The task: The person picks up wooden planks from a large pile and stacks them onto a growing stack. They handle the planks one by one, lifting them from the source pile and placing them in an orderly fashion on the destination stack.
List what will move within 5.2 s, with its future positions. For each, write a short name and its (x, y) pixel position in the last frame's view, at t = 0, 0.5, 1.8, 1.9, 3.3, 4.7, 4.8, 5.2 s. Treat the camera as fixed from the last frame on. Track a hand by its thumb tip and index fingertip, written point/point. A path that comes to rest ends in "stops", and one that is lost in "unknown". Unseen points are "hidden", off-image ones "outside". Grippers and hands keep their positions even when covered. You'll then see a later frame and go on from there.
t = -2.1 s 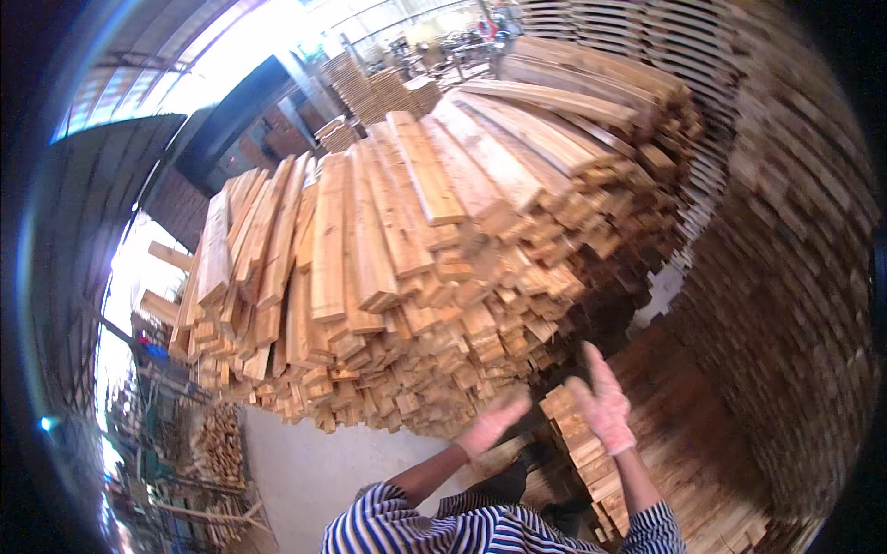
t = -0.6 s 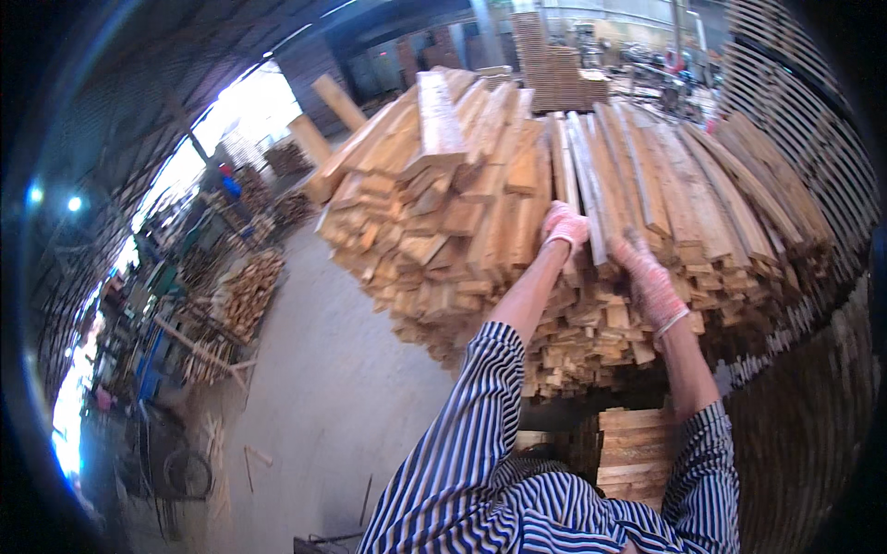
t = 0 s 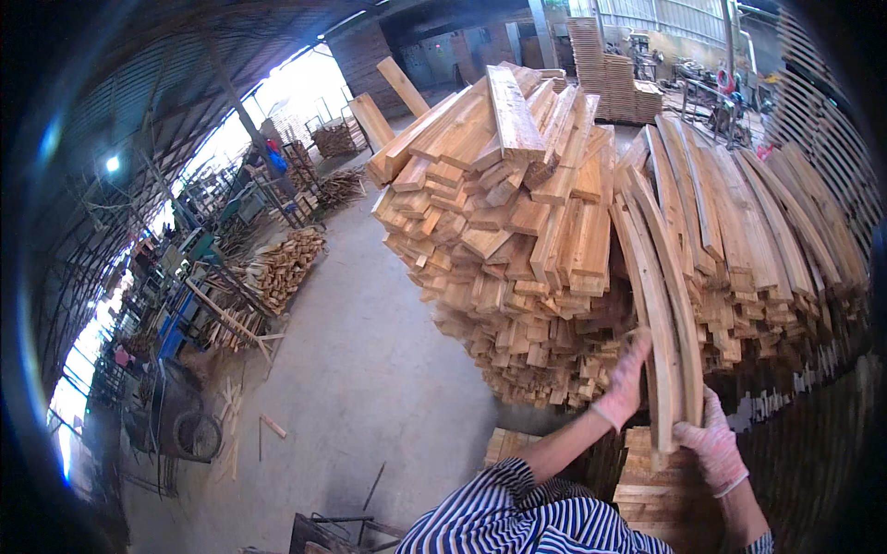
bunch of wooden planks: (661, 312) (668, 362) outside outside outside (706, 530) stops
left hand: (644, 334)/(657, 334) (660, 421)/(670, 416) outside outside outside (679, 548)/(703, 536) (661, 553)/(684, 536) (569, 484)/(583, 464)
right hand: (677, 429)/(693, 384) (662, 490)/(698, 445) outside outside outside outside outside (623, 516)/(654, 508)

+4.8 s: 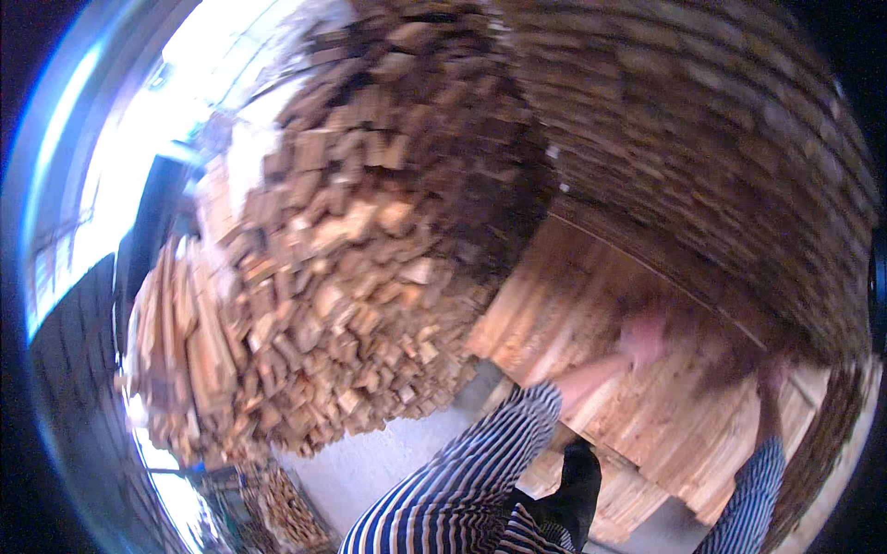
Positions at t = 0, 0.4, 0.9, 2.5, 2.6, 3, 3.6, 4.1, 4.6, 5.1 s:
bunch of wooden planks: hidden (221, 224) (227, 203) (263, 336) (289, 344) (352, 266) (682, 396) (649, 443) (648, 440) (662, 451)
left hand: (658, 357)/(656, 314) (466, 456)/(458, 428) (257, 290)/(219, 269) (321, 382)/(335, 356) (333, 352)/(309, 328) (432, 404)/(436, 308) (581, 433)/(603, 361) (552, 397)/(568, 372) (542, 394)/(561, 371) (572, 420)/(587, 380)
right hand: (755, 343)/(768, 310) (550, 410)/(563, 370) (236, 270)/(210, 250) (301, 450)/(287, 336) (376, 478)/(334, 363) (449, 408)/(470, 269) (653, 459)/(716, 393) (713, 483)/(723, 457) (709, 483)/(714, 459) (691, 488)/(717, 452)

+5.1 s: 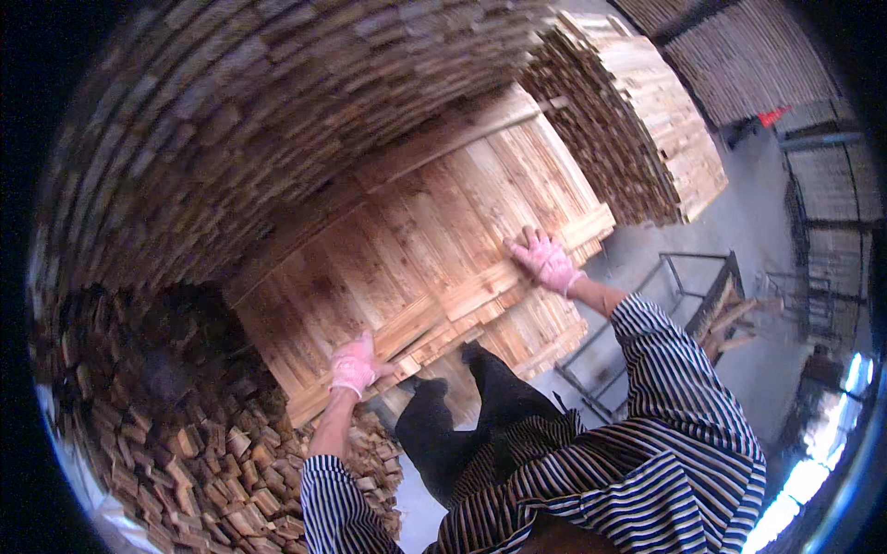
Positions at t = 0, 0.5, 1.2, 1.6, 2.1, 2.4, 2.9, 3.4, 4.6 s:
bunch of wooden planks: (450, 307) (328, 538) stops
bunch of wooden planks: hidden hidden hidden hidden hidden hidden outside (228, 517) (302, 330)
left hand: (394, 368)/(368, 337) (439, 271)/(427, 257) outside unknown
right hand: (533, 274)/(508, 238) (507, 246)/(501, 215) (325, 381)/(297, 342) outside unknown

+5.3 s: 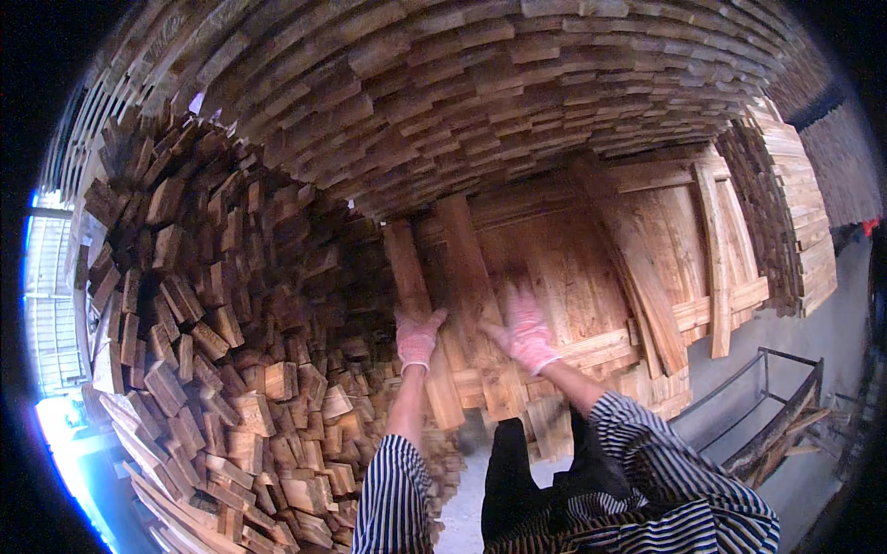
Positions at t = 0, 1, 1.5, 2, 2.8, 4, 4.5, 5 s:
bunch of wooden planks: (450, 312) (429, 328) (440, 323) (458, 315) (472, 303) (468, 330) stops
left hand: (442, 309)/(399, 311) (408, 320)/(386, 302) (410, 315)/(391, 296) (424, 303)/(417, 288) (411, 308)/(403, 292) (401, 321)/(398, 312) (467, 323)/(427, 318) (397, 448)/(373, 425)
right hand: (487, 326)/(516, 280) (587, 259)/(597, 219) (527, 291)/(534, 267) (612, 268)/(622, 233) (568, 268)/(584, 240) (534, 279)/(550, 251) (488, 286)/(504, 250) (201, 482)/(174, 500)

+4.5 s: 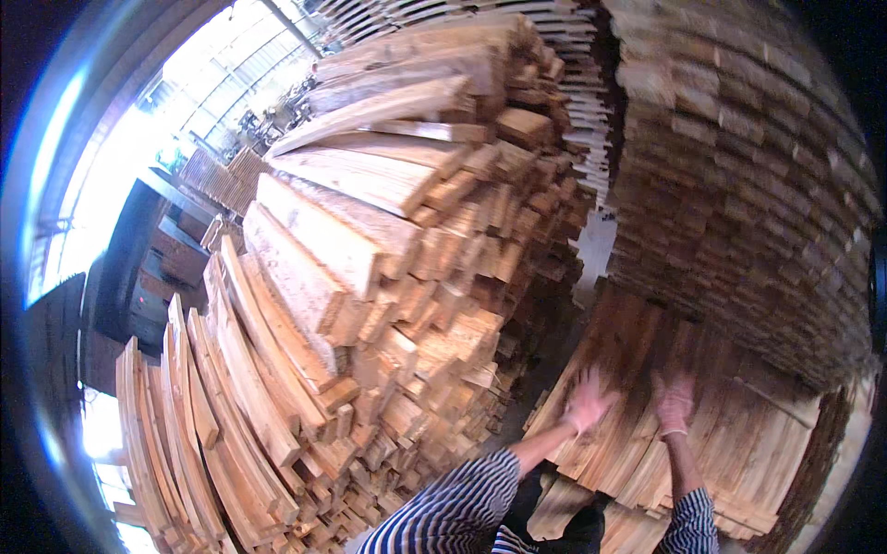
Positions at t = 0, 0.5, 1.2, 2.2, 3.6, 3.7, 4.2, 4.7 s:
bunch of wooden planks: (319, 242) (347, 228) (433, 282) (515, 345) (627, 425) (630, 420) (666, 429) (687, 431)
left hand: (618, 394)/(591, 367) (528, 437)/(516, 406) (271, 345)/(339, 268) (511, 458)/(515, 378) (647, 401)/(641, 401) (655, 397)/(648, 396) (688, 397)/(680, 404) (708, 399)/(693, 410)
right hand: (652, 382)/(674, 368) (368, 324)/(310, 308) (469, 501)/(361, 458) (541, 538)/(579, 383) (700, 438)/(722, 427) (710, 425)/(726, 414) (708, 437)/(721, 424) (707, 454)/(720, 438)

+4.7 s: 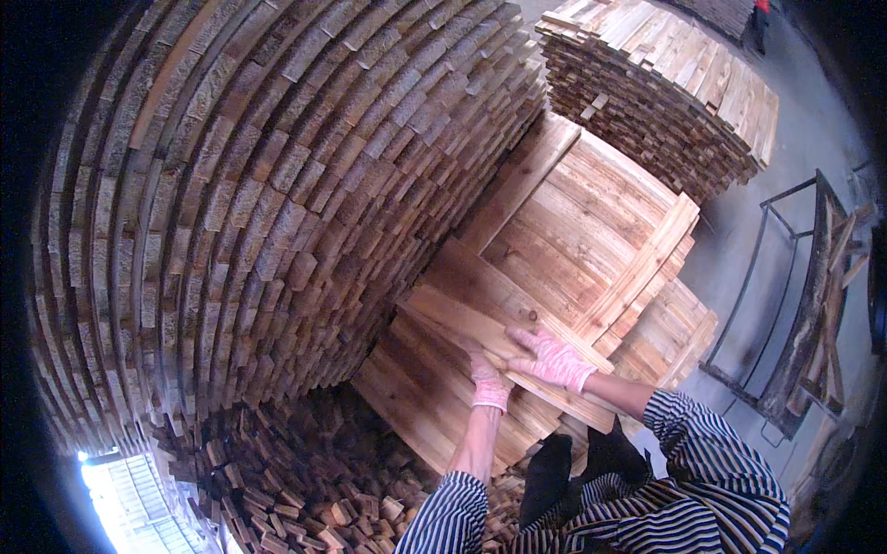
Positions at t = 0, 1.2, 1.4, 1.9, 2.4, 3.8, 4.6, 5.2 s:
bunch of wooden planks: (506, 346) (522, 303) stops
bunch of wooden planks: (210, 549) (210, 549) (210, 549) (210, 549) (213, 552) outside (431, 418) (529, 349)
left hand: (464, 336)/(489, 329) (559, 340)/(513, 319) (504, 360)/(478, 351) (429, 513)/(425, 498) outside outside/(316, 540) (420, 405)/(424, 379) (495, 322)/(502, 311)
right hand: (514, 363)/(515, 326) (567, 278)/(562, 252) (557, 280)/(554, 251) (293, 546)/outside (221, 525)/(189, 513) outside/(359, 533) (458, 451)/(462, 384) (565, 255)/(561, 231)

